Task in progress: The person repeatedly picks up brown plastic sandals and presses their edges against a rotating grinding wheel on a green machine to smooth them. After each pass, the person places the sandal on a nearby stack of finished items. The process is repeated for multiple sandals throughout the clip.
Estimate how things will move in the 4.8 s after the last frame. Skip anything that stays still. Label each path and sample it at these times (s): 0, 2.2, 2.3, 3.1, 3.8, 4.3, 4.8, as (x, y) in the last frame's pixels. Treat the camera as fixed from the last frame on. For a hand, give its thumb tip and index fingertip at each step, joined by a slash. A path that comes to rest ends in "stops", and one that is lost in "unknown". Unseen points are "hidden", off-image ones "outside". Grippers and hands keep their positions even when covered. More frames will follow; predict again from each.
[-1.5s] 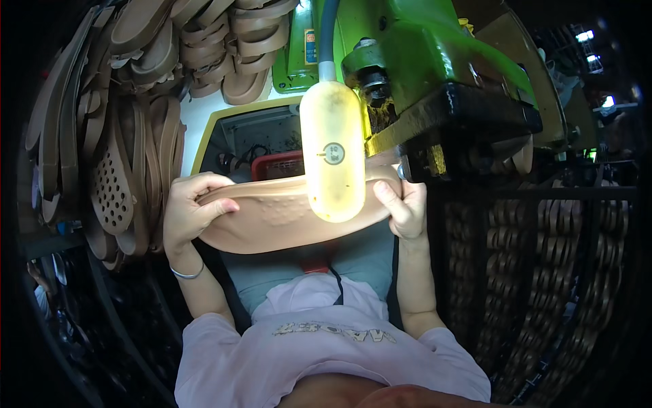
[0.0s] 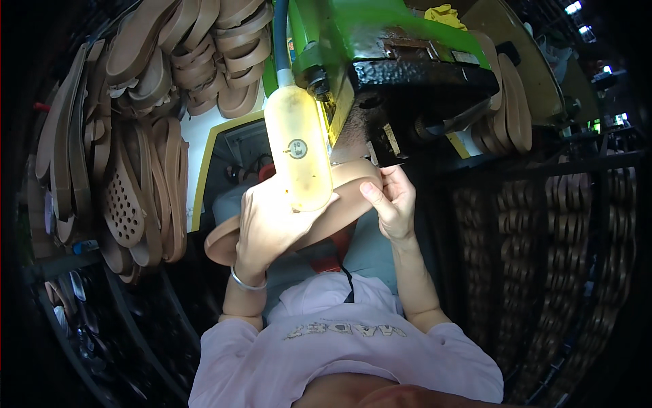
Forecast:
brown plastic sandal sole: (297, 216) (359, 230) (359, 230) (389, 207) (322, 205) (335, 197) (324, 210)
left hand: (333, 201)/(316, 179) (330, 199)/(319, 182) (328, 199)/(317, 182) (338, 201)/(334, 178) (251, 220)/(239, 195) (266, 214)/(255, 186) (249, 218)/(244, 193)
right hand: (364, 188)/(368, 172) (381, 288)/(379, 275) (383, 286)/(381, 273) (462, 226)/(460, 216) (402, 188)/(402, 178) (421, 182)/(419, 171) (415, 180)/(413, 172)

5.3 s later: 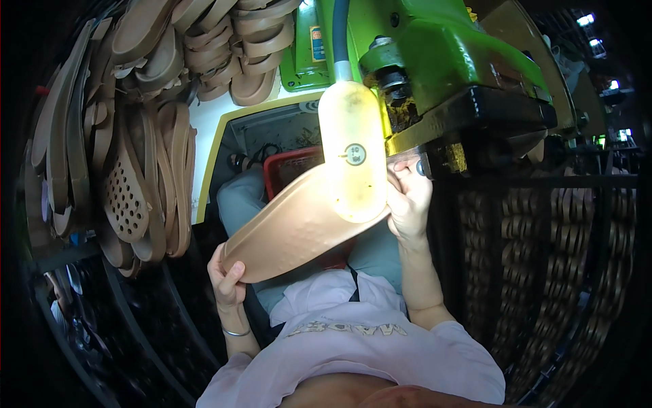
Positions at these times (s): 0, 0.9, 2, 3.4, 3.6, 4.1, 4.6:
brown plastic sandal sole: (304, 220) (356, 202) (403, 38) (402, 37) hidden hidden hidden
brown plastic sandal sole: (58, 110) (58, 110) (58, 110) (317, 250) (340, 227) (373, 223) (375, 230)
left hand: (240, 262)/(237, 240) (297, 230)/(298, 205) (330, 167)/(330, 161) (276, 271)/(226, 208) (307, 240)/(275, 172) (371, 195)/(370, 180) (355, 194)/(355, 179)
right hand: (375, 181)/(387, 160) (436, 179)/(438, 169) (396, 55)/(405, 47) (377, 59)/(399, 49) (375, 140)/(384, 109) (365, 266)/(363, 250) (382, 288)/(381, 275)

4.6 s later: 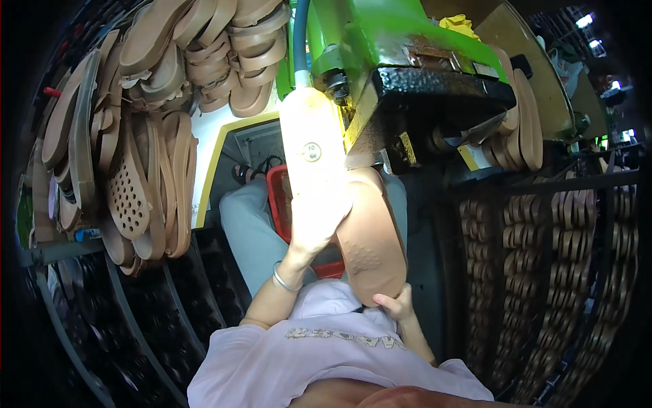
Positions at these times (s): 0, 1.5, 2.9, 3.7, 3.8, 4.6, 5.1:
brown plastic sandal sole: (367, 237) (311, 218) (392, 222) (364, 243) (369, 239) (365, 208) (365, 208)
left hand: (345, 201)/(345, 186) (242, 241)/(242, 222) (347, 209)/(342, 183) (265, 251)/(269, 246) (266, 246)/(270, 243) (248, 249)/(258, 245) (245, 244)/(257, 243)
right hand: (376, 296)/(376, 283) (390, 195)/(395, 178) (450, 245)/(450, 232) (408, 221)/(405, 219) (412, 219)/(409, 218) (408, 214)/(409, 211) (409, 213)/(406, 210)

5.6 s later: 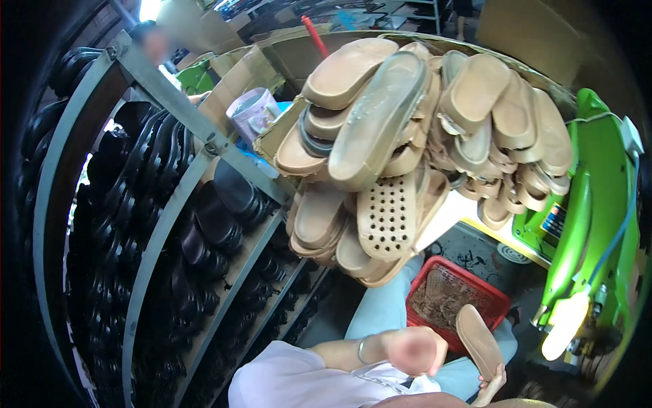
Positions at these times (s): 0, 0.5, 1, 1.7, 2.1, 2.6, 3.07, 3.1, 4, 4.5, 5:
brown plastic sandal sole: (480, 344) (482, 344) (487, 346) (487, 336) (489, 341) (490, 341) (488, 334) (487, 334) (491, 335) stops
left hand: (392, 364)/(424, 376) outside unknown
right hand: (502, 364)/(497, 363) (506, 371)/(499, 369) (504, 372)/(498, 369) (509, 363)/(503, 359) (508, 365)/(502, 362) (510, 362)/(505, 360) (509, 349)/(505, 348) (509, 348)/(505, 347) (507, 349)/(505, 348) (506, 348)/(504, 347) (509, 327)/(509, 327)

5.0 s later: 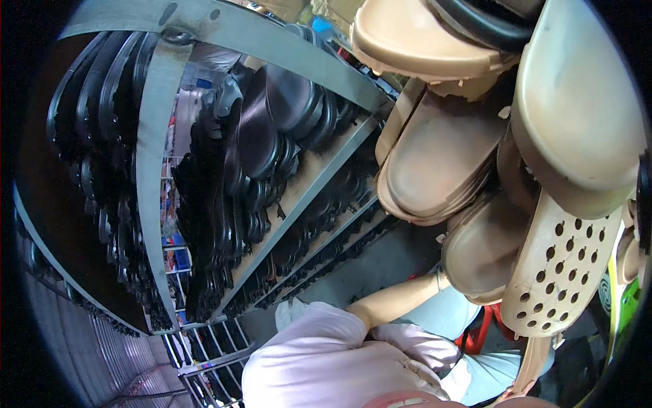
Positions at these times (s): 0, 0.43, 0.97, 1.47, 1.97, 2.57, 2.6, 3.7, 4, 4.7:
brown plastic sandal sole: (534, 357) (535, 343) (537, 343) (514, 356) (511, 403) outside outside (518, 393) (519, 398) outside
left hand: (498, 250)/(500, 249) (496, 246)/(498, 245) (483, 242)/(486, 241) (479, 326)/(494, 302) (515, 387)/(531, 374) outside/(551, 401) (540, 406)/(551, 399) (496, 336)/(500, 322) (502, 371)/(511, 359) outside/(559, 402)
right hand: (550, 359)/(550, 354) (548, 357)/(549, 351) (543, 361)/(545, 355) (519, 392)/(529, 380) outside unknown

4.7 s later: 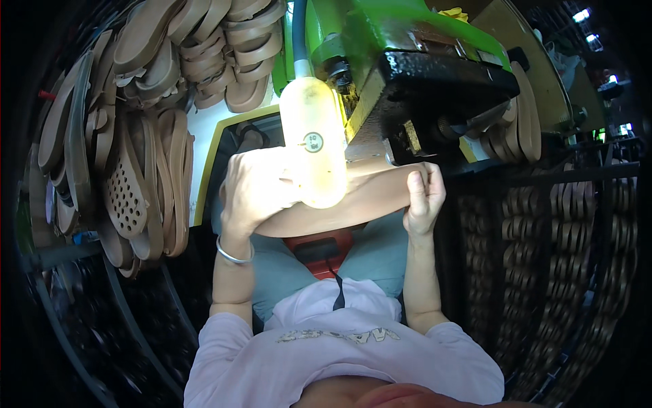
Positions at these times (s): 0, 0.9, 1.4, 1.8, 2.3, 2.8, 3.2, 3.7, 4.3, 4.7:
brown plastic sandal sole: (336, 204) (334, 236) (330, 226) (314, 223) (371, 232) (448, 58) (402, 43) (379, 41) hidden hidden
brown plastic sandal sole: (144, 31) (144, 31) (144, 31) (144, 31) (144, 31) (144, 31) (144, 31) (144, 31) (136, 30) (218, 233)
left hand: (310, 185)/(297, 166) (336, 251)/(322, 237) (337, 201)/(332, 180) (294, 219)/(281, 196) (356, 224)/(339, 187) (331, 228)/(330, 219) (302, 211)/(303, 207) (273, 204)/(274, 200) (135, 53)/(108, 65) (222, 243)/(153, 254)
right hand: (413, 173)/(411, 169) (336, 190)/(366, 174) (377, 179)/(395, 178) (321, 211)/(344, 192) (393, 222)/(403, 204) (454, 96)/(463, 92) outside (362, 40)/(398, 24) (381, 29)/(402, 13) (359, 210)/(364, 156)

